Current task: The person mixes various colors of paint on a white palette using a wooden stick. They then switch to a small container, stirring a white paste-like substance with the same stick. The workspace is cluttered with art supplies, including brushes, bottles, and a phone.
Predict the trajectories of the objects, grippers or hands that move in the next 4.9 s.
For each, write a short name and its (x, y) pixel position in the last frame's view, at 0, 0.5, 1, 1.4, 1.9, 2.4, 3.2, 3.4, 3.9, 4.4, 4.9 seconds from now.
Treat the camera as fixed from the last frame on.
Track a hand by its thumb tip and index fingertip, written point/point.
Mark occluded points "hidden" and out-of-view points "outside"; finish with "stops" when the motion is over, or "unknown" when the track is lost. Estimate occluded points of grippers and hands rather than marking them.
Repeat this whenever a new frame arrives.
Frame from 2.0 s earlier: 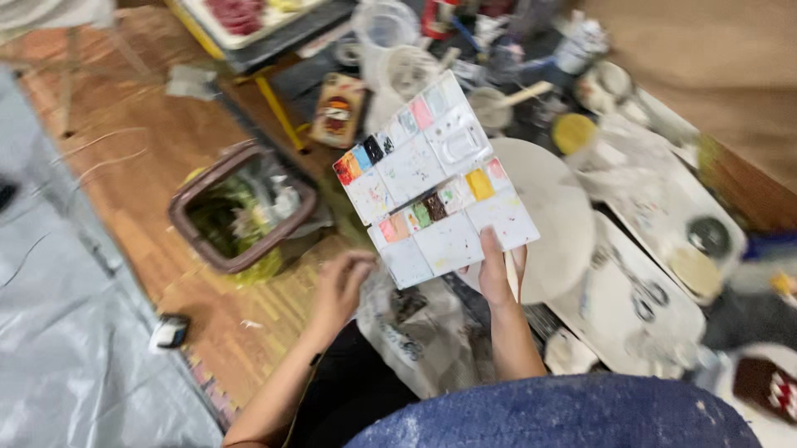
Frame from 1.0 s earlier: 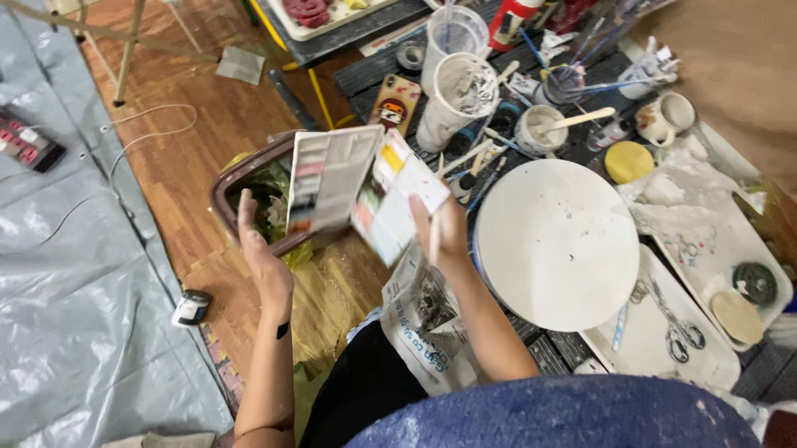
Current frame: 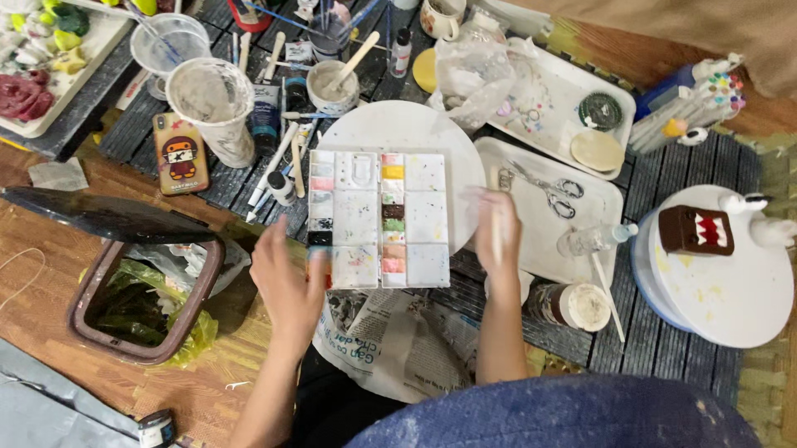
pointed wooden stick: (497, 234) (456, 215) (493, 298) (477, 275) (414, 232) (416, 216) (444, 253) (472, 253) (461, 263) (470, 300) (492, 299)
left hand: (322, 251)/(289, 218) (416, 303)/(415, 284) (388, 308)/(393, 296) (364, 293)/(356, 267) (358, 293)/(359, 267) (360, 292)/(357, 269) (351, 284)/(348, 278) (345, 271)/(340, 261) (358, 260)/(350, 263) (415, 294)/(418, 281) (378, 266)/(378, 268)
right hand: (482, 201)/(480, 198) (442, 209)/(454, 204) (464, 286)/(485, 289) (455, 249)/(450, 254) (397, 215)/(400, 212) (400, 206)/(407, 215) (410, 234)/(412, 237) (468, 238)/(459, 237) (464, 254)/(454, 253) (474, 288)/(464, 293) (496, 284)/(486, 292)

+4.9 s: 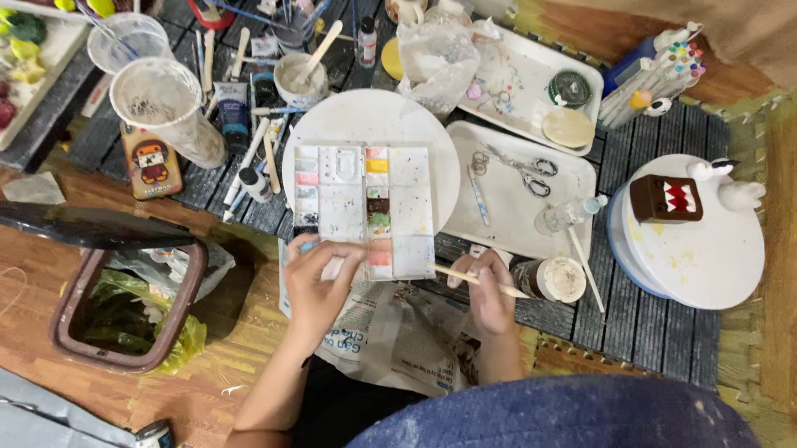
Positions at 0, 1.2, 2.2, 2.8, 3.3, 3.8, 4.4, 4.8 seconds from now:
white folding paint palette: (364, 212) (364, 212) (390, 178) (378, 159) (374, 150) (364, 155) (404, 137) (449, 136)
pointed wooden stick: (479, 281) (448, 294) (472, 213) (424, 192) (334, 197) (244, 186) (286, 170) (286, 170)
left hand: (362, 254)/(362, 256) (398, 315)/(395, 309) (364, 261)/(369, 252) (374, 206)/(369, 202) (321, 216)/(317, 205) (211, 196)/(204, 183) (271, 183)/(268, 172) (420, 152)/(429, 146)
right hand: (483, 266)/(473, 274) (454, 275)/(449, 292) (439, 216)/(458, 211) (411, 175)/(406, 153) (352, 193)/(345, 142) (385, 202)/(385, 136) (404, 172)/(418, 106) (451, 172)/(499, 127)

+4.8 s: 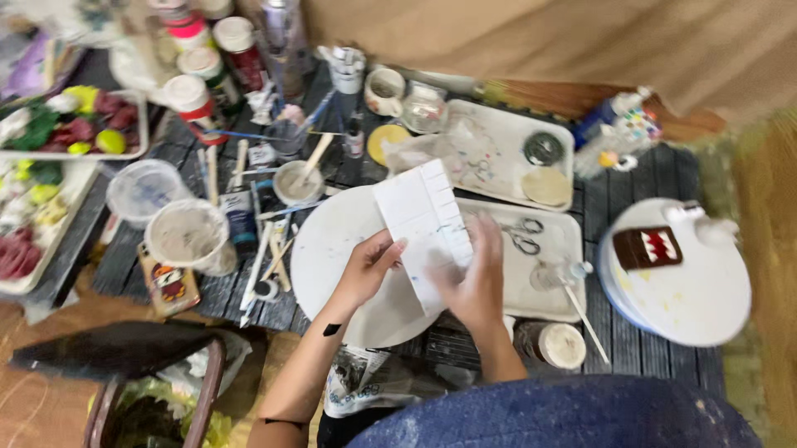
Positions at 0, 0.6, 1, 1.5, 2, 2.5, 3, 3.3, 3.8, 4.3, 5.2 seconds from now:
white folding paint palette: (423, 230) (555, 173) (492, 141) stops
small white bottle with black cap: (264, 291) (264, 291) (264, 291) (264, 291) (264, 291) (264, 291) (264, 291) (269, 292) (325, 253) (357, 172) (349, 170)
bunch of thin blue paintbrushes: (316, 115) (316, 115) (316, 115) (316, 115) (316, 115) (316, 115) (316, 115) (316, 115) (316, 115) (316, 115) (333, 115)
left hand: (398, 247)/(407, 239) (415, 289)/(412, 269) (415, 295)/(411, 273) (386, 279)/(400, 262) (358, 231)/(335, 196) (341, 283)/(353, 269) (231, 302)/(239, 291) (274, 302)/(244, 281) (315, 273)/(303, 244) (344, 258)/(307, 227) (349, 267)/(320, 239)
right hand: (427, 267)/(464, 225) (534, 205)/(544, 199) (530, 160)/(546, 160) (500, 198)/(489, 203) (362, 294)/(360, 251) (388, 203)/(390, 177) (382, 223)/(373, 221) (376, 227)/(364, 219) (318, 266)/(312, 243) (362, 174)/(369, 160) (363, 108)/(365, 106)

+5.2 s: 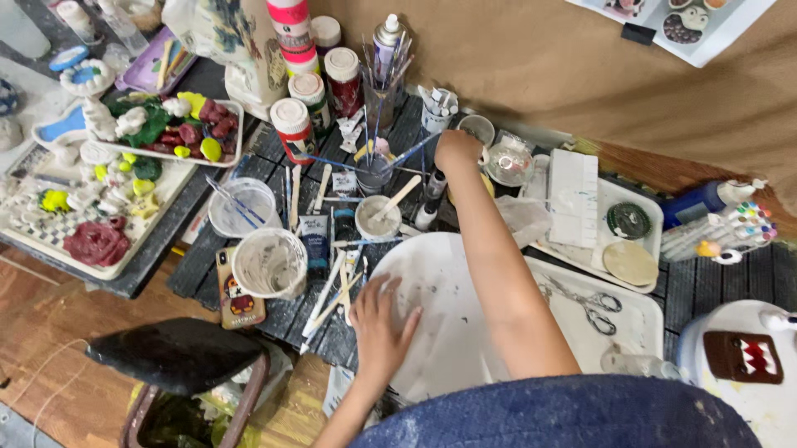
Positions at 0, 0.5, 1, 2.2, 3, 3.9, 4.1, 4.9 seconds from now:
bunch of thin blue paintbrushes: (412, 151) (411, 155) (411, 148) (394, 134) (413, 143) (403, 155) (403, 155) (384, 142)
right hand: (446, 150)/(448, 147) (424, 159)/(435, 141) (434, 130)/(439, 131) (384, 149)/(390, 146) (448, 137)/(448, 137) (459, 137)/(459, 139) (415, 126)/(421, 126) (360, 161)/(367, 150)

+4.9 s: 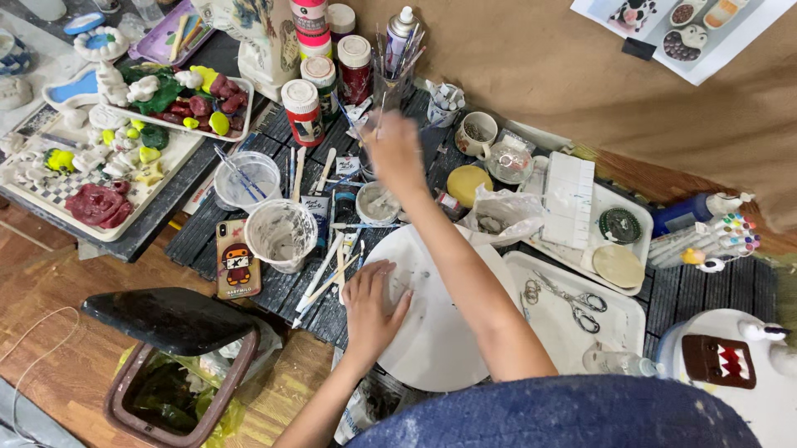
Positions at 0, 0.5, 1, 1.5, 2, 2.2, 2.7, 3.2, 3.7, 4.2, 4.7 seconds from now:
blue paintbrush with pale bristles: (351, 124) (351, 124) (351, 124) (351, 124) (351, 124) (351, 124) (351, 124) (373, 164) (398, 208) (426, 257) (446, 273)
bunch of thin blue paintbrushes: (389, 125) (381, 121) (406, 137) (404, 150) (405, 133) (399, 116) (362, 107) (398, 100) (402, 123) stops
left hand: (408, 295)/(391, 266) (408, 292)/(390, 265) (410, 290)/(392, 262) (412, 292)/(394, 263) (409, 293)/(398, 263) (412, 291)/(399, 262) (414, 290)/(400, 260) (414, 291)/(398, 262) (416, 295)/(399, 267) (422, 289)/(425, 273) (429, 287)/(435, 272)
right hand: (364, 142)/(372, 132) (382, 123)/(390, 117) (405, 171)/(411, 170) (415, 144)/(427, 140) (400, 119)/(429, 106) (383, 110)/(412, 103) (351, 135)/(371, 113) (389, 100)/(413, 78) (333, 146)/(335, 142) (436, 231)/(429, 225) (489, 257)/(484, 251)

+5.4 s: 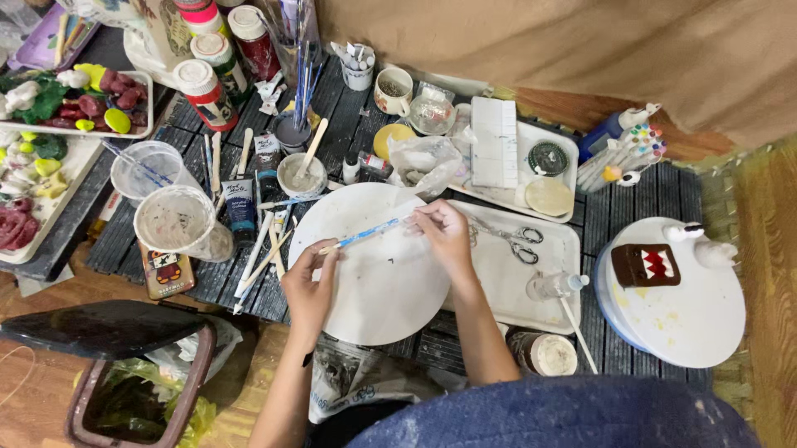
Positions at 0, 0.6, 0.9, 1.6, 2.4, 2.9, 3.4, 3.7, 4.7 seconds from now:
blue paintbrush with pale bristles: (366, 234) (343, 234) (340, 230) (352, 278) (361, 295) (358, 295) (346, 299) (339, 299) (310, 295)
left hand: (337, 252)/(335, 239) (299, 252)/(305, 247) (303, 252)/(286, 242) (352, 251)/(352, 241) (366, 262)/(365, 256) (362, 264)/(362, 258) (346, 264)/(347, 257) (338, 264)/(340, 259) (303, 256)/(324, 254)
right hand: (418, 214)/(417, 213) (395, 220)/(395, 217) (394, 221)/(397, 220) (375, 246)/(375, 237) (367, 245)/(370, 240) (376, 237)/(379, 235) (371, 210)/(373, 200) (365, 201)/(368, 196) (383, 183)/(363, 161)

